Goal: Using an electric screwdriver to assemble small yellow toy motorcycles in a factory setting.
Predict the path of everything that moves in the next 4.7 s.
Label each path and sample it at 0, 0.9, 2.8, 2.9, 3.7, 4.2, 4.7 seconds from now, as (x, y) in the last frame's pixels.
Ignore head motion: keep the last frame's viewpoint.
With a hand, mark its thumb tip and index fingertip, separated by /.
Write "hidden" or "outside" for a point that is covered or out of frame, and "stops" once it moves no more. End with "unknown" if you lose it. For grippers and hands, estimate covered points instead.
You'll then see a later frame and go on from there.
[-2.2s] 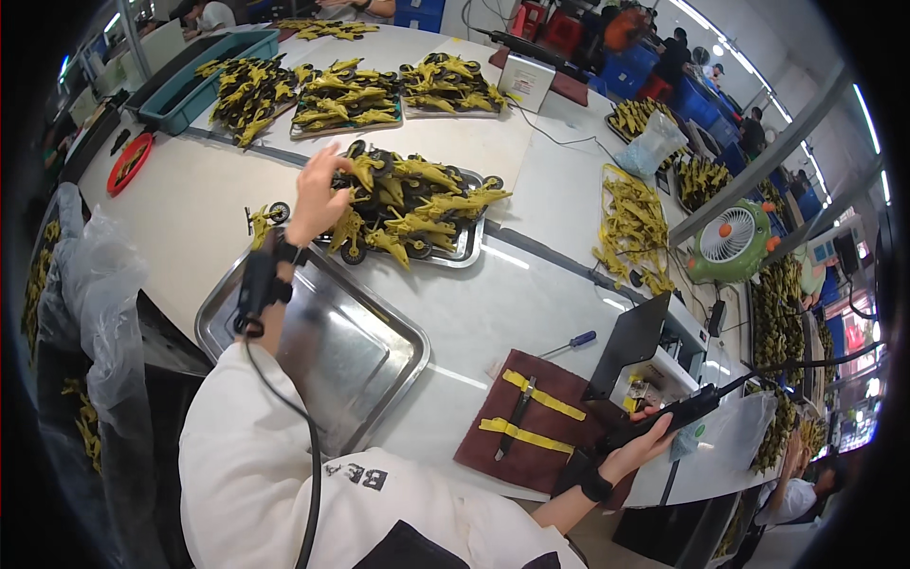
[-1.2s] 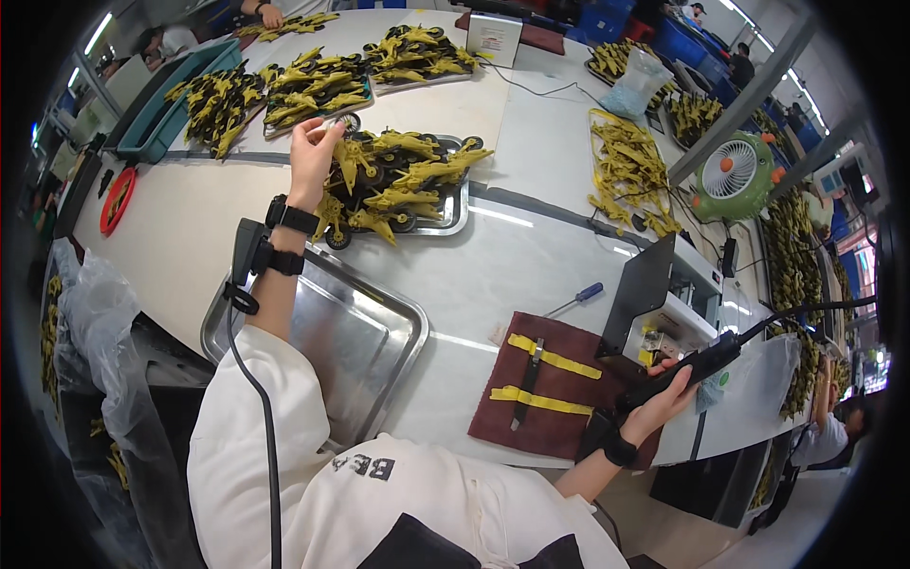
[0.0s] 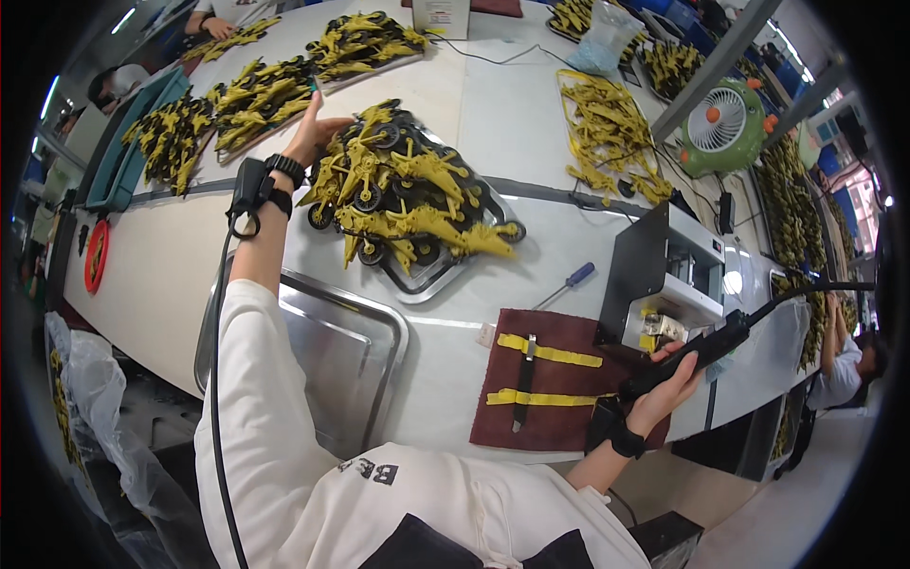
black electric screwdriver: (691, 356) (688, 357) (689, 354) (690, 354) (742, 394) (718, 392) (736, 413)
steel tray piled with yellow toy motorcycles: (402, 199) (438, 211) (475, 245) stops
yellow toy motorcycle: (485, 239) (485, 239) (532, 377) (533, 377) (542, 378) (544, 380) (548, 383)
left hand: (344, 125)/(349, 116) (324, 152)/(360, 156) (531, 427)/(544, 363) (533, 428)/(544, 361) (528, 416)/(555, 360) stops
right hand: (695, 352)/(691, 340) (692, 350)/(686, 341) (691, 348)/(690, 335) (691, 348)/(690, 335) (772, 425)/(772, 350) (740, 420)/(734, 346) (757, 457)/(774, 365)

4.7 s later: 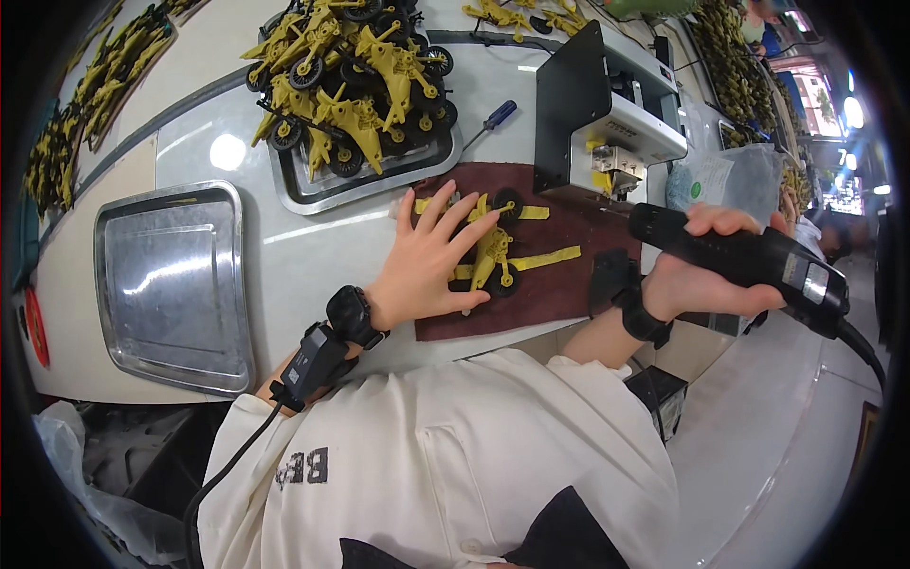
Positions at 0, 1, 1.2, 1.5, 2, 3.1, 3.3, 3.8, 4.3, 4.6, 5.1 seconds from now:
black electric screwdriver: (739, 260) (639, 250) (636, 241) (636, 264) (727, 204) (665, 251) (748, 224) (734, 243) (723, 241) (723, 200) (663, 221)
right hand: (782, 317)/(770, 204) (665, 318)/(635, 188) (658, 299)/(616, 184) (641, 328)/(604, 203) (772, 232)/(749, 164) (697, 310)/(662, 175) (797, 267)/(775, 171) (780, 292)/(761, 190) (767, 274)/(737, 183) (779, 228)/(742, 158) (713, 272)/(666, 151)

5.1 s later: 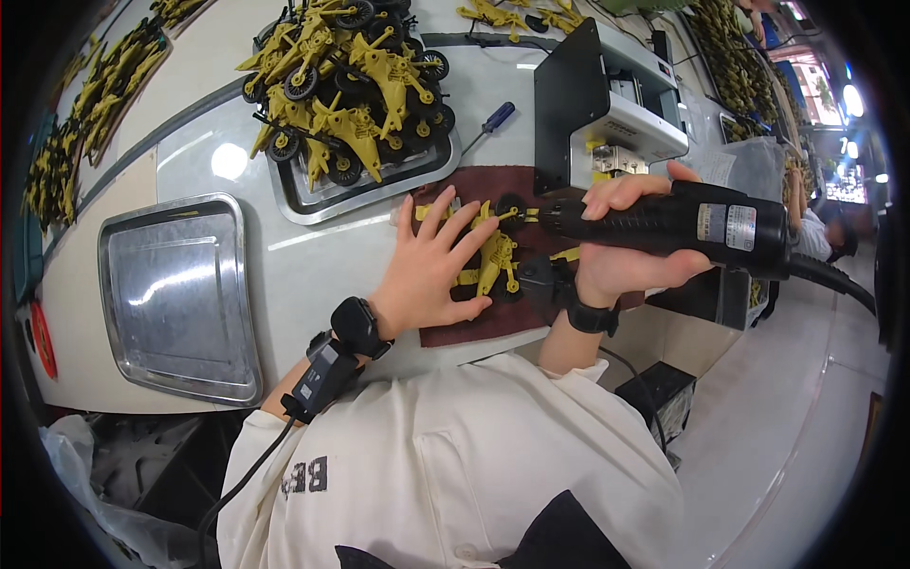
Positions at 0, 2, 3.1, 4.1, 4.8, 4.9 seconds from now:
black electric screwdriver: (668, 226) (654, 327) (709, 297) (626, 337) (584, 337) (583, 332)
right hand: (718, 279)/(670, 153) (662, 411)/(660, 269) (732, 374)/(733, 240) (605, 416)/(628, 251) (559, 392)/(558, 283) (560, 381)/(558, 279)

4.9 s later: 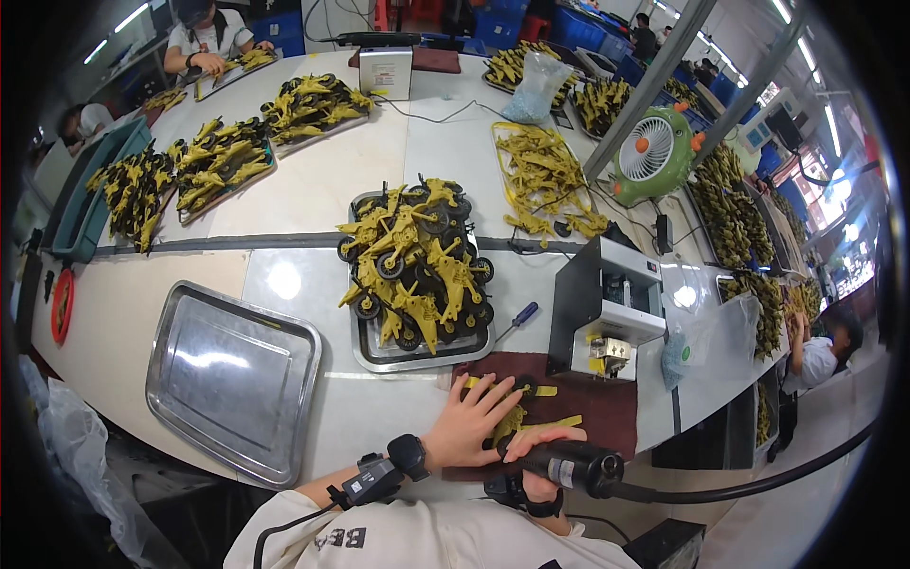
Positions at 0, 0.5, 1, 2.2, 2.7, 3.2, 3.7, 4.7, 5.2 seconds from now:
black electric screwdriver: (566, 464) (617, 443) (645, 412) (709, 431) (697, 360) (628, 421) (621, 416) (698, 397) (645, 414)
yellow toy motorcycle: (509, 420) (509, 424) (383, 399) (236, 366) stops
yellow toy motorcycle: hidden hidden hidden (498, 366) (507, 421) stops
left hand: (504, 448)/(521, 392) (505, 450)/(524, 396) (380, 414)/(368, 358) (480, 395)/(516, 331) (493, 454)/(523, 408) (499, 446)/(510, 387) stops
right hand: (547, 493)/(552, 431) (640, 465)/(619, 404) (637, 399)/(660, 386) (724, 454)/(744, 397) (705, 385)/(696, 322) (652, 458)/(632, 365) (637, 449)/(623, 364) (727, 431)/(730, 347) (677, 456)/(660, 352)

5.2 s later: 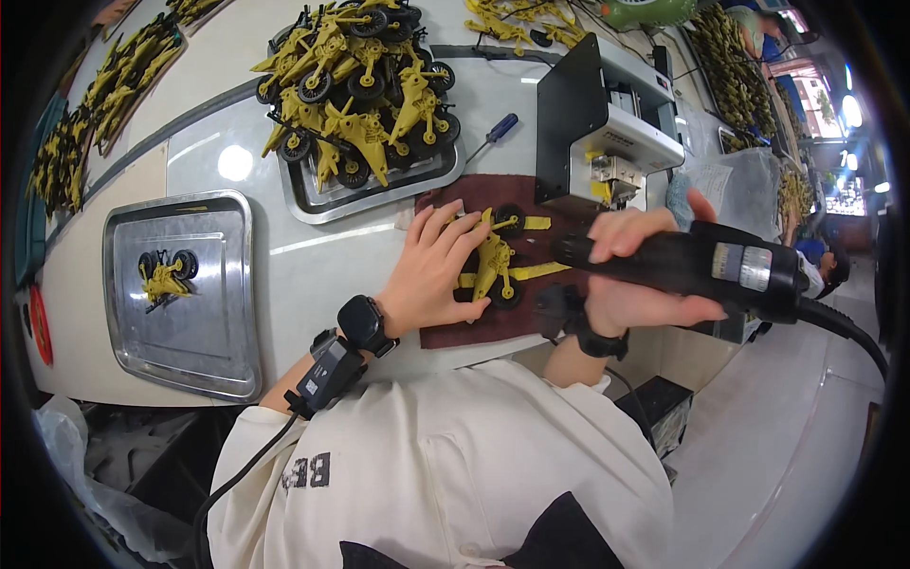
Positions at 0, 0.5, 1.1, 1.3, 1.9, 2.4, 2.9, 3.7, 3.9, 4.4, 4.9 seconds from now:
black electric screwdriver: (682, 266) (627, 229) (635, 222) (741, 231) (675, 242) (639, 192) (617, 192) (731, 206) (721, 196) (646, 305) (636, 303)
right hand: (725, 335)/(698, 181) (672, 300)/(617, 150) (663, 279)/(593, 158) (786, 285)/(761, 179) (715, 296)/(669, 173) (677, 227)/(621, 139) (663, 235)/(604, 146) (785, 250)/(751, 165) (772, 221)/(727, 151) (676, 381)/(642, 239) (661, 372)/(632, 244)

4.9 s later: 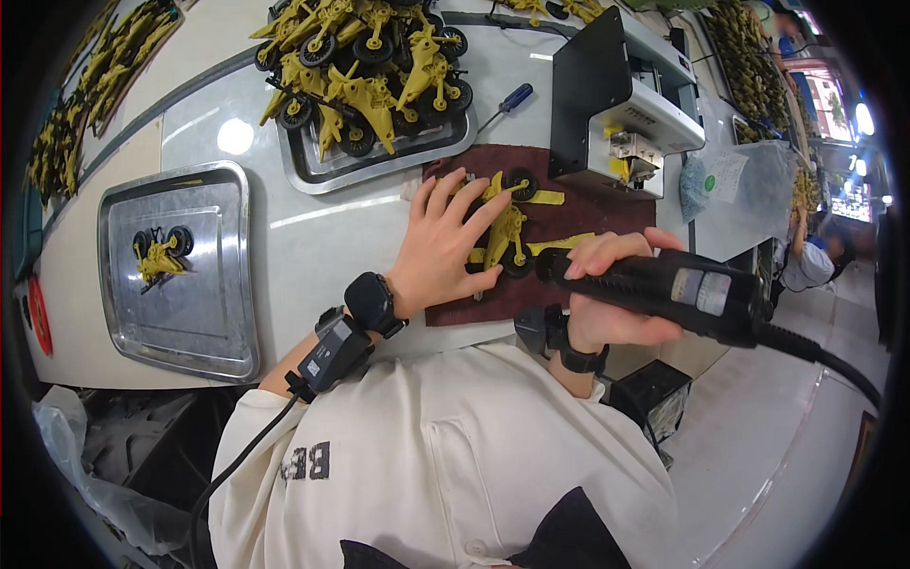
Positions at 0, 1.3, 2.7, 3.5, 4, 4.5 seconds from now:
black electric screwdriver: (657, 287) (718, 252) (667, 250) stops
left hand: (493, 266)/(508, 198) (488, 265)/(512, 202) (481, 253)/(485, 244) (487, 258)/(490, 242) (480, 258)/(480, 251) (475, 257)/(481, 250)
right hand: (680, 362)/(654, 224) (760, 299)/(729, 191) (735, 306)/(690, 186) stops

